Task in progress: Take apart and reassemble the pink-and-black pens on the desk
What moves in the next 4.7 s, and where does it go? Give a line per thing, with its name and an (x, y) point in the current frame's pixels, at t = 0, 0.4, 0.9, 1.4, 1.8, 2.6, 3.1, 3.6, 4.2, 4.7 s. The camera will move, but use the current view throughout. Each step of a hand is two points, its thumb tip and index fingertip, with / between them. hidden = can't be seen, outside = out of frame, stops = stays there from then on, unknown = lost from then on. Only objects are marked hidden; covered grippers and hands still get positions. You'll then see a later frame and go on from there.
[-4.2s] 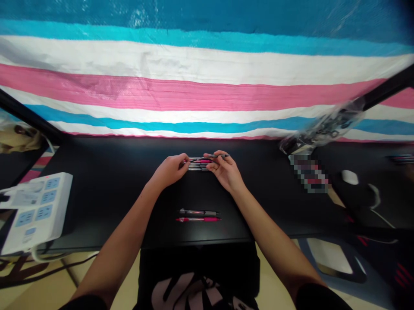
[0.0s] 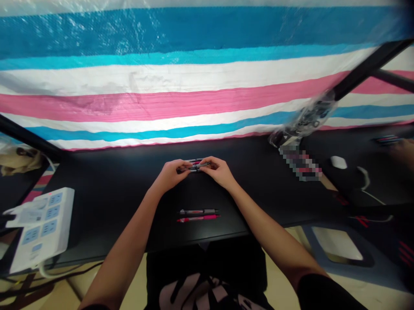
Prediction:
black gel pen with grey grip: (194, 167) (192, 167) (192, 167) (194, 167) (195, 167) (187, 163) stops
left hand: (190, 172)/(192, 167) (190, 170)/(191, 166) (187, 168)/(187, 166) (188, 169)/(189, 167) (190, 170)/(190, 169) (165, 149)/(177, 161) stops
right hand: (199, 168)/(201, 165) (202, 166)/(203, 161) (204, 164)/(205, 166) (205, 163)/(207, 170) (205, 162)/(209, 173) (199, 165)/(201, 169) (198, 168)/(198, 165) (199, 166)/(199, 166) stops

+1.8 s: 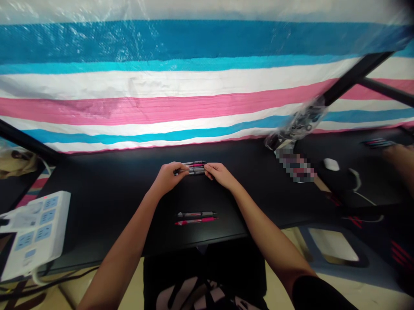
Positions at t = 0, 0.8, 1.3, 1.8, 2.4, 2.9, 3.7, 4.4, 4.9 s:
black gel pen with grey grip: (193, 170) (185, 165) (183, 165) (185, 165) (185, 165) (186, 165) (189, 168) (190, 177) (189, 177)
left hand: (188, 172)/(188, 171) (164, 152)/(175, 164) (164, 155)/(172, 164) (166, 154)/(173, 163) (166, 152)/(172, 162) (166, 153)/(173, 162) (176, 173)/(177, 168) (178, 180)/(175, 180) (177, 180)/(174, 180)
right hand: (203, 164)/(207, 175) (197, 167)/(199, 172) (196, 171)/(196, 167) (197, 168)/(197, 169) (198, 167)/(197, 167) (199, 167)/(198, 166) (203, 167)/(201, 167) (202, 177)/(205, 178) (203, 176)/(205, 177)

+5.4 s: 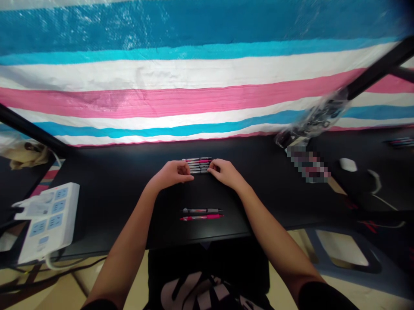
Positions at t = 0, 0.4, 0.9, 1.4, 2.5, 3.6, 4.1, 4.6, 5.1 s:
black gel pen with grey grip: (202, 211) (202, 211) (203, 189) (197, 166) stops
left hand: (194, 180)/(188, 178) (205, 217)/(203, 206) (201, 189)/(200, 189) (194, 168)/(198, 168) (193, 169)/(200, 165) (191, 168)/(190, 171) (189, 168)/(191, 170) (191, 167)/(189, 171) (192, 168)/(189, 173)
right hand: (209, 170)/(212, 172) (210, 165)/(212, 169) (210, 161)/(211, 167) (208, 161)/(210, 171) (207, 166)/(208, 165) (211, 162)/(213, 160) (212, 161)/(213, 158) (212, 161)/(213, 160) (208, 166)/(212, 162)

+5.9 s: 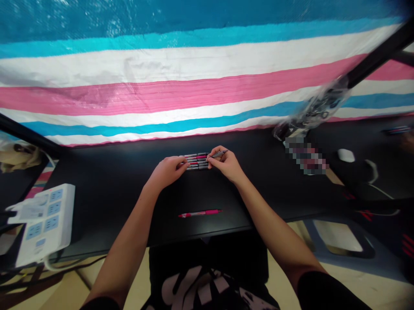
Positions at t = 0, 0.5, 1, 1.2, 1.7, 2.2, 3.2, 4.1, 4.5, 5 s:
right hand: (207, 158)/(212, 156) (206, 159)/(211, 157) (206, 159)/(211, 157) (205, 160)/(210, 158) (205, 160)/(209, 157) (203, 162)/(207, 159) (203, 162)/(204, 159) (206, 159)/(207, 158) (203, 163)/(204, 159) (201, 165)/(202, 161)

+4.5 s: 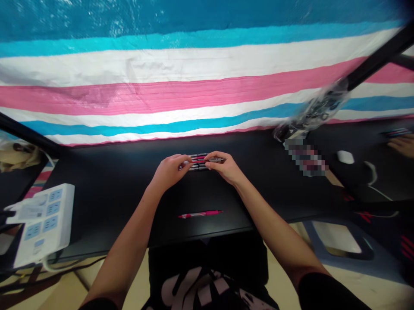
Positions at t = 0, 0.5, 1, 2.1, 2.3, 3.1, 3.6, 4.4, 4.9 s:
black gel pen with grey grip: (197, 162) (196, 163) (197, 163) (196, 164) (196, 164) (196, 165) (197, 162) (188, 160) (185, 159)
left hand: (190, 164)/(191, 164) (190, 166)/(191, 166) (191, 167)/(193, 166) (189, 168)/(191, 166) (189, 168)/(191, 167) (191, 170)/(192, 170) (191, 168)/(191, 165) (163, 143)/(180, 159) (164, 146)/(173, 158)
right hand: (204, 164)/(205, 160) (202, 165)/(203, 161) (202, 165)/(201, 161) (204, 163)/(206, 166) (203, 164)/(205, 164) (203, 166)/(206, 169) (203, 160)/(211, 173) (200, 164)/(202, 168) (200, 165)/(203, 164)

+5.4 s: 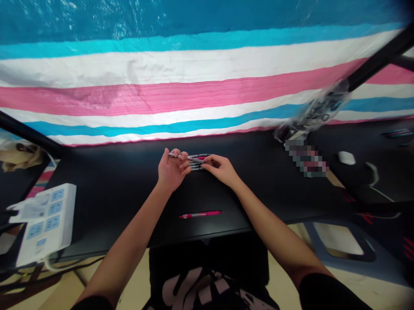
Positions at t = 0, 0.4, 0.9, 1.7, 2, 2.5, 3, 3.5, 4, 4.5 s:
black gel pen with grey grip: (188, 160) (189, 160) (188, 159) (188, 158) (191, 156) (195, 160) (195, 164) (194, 173) stops
left hand: (167, 144)/(176, 157) (169, 145)/(176, 157) (169, 144)/(177, 156) (167, 142)/(177, 156) (183, 148)/(182, 156) (186, 162)/(183, 165) (183, 169)/(183, 166) (181, 175)/(179, 174) (180, 174)/(177, 175) (209, 206)/(201, 197)
right hand: (201, 165)/(204, 165) (202, 165)/(204, 164) (202, 164)/(204, 165) (202, 164)/(204, 165) (206, 160)/(207, 163) (208, 158)/(211, 167) (209, 165)/(210, 164) (208, 173)/(210, 172) (209, 173)/(211, 173) (207, 163)/(216, 169)

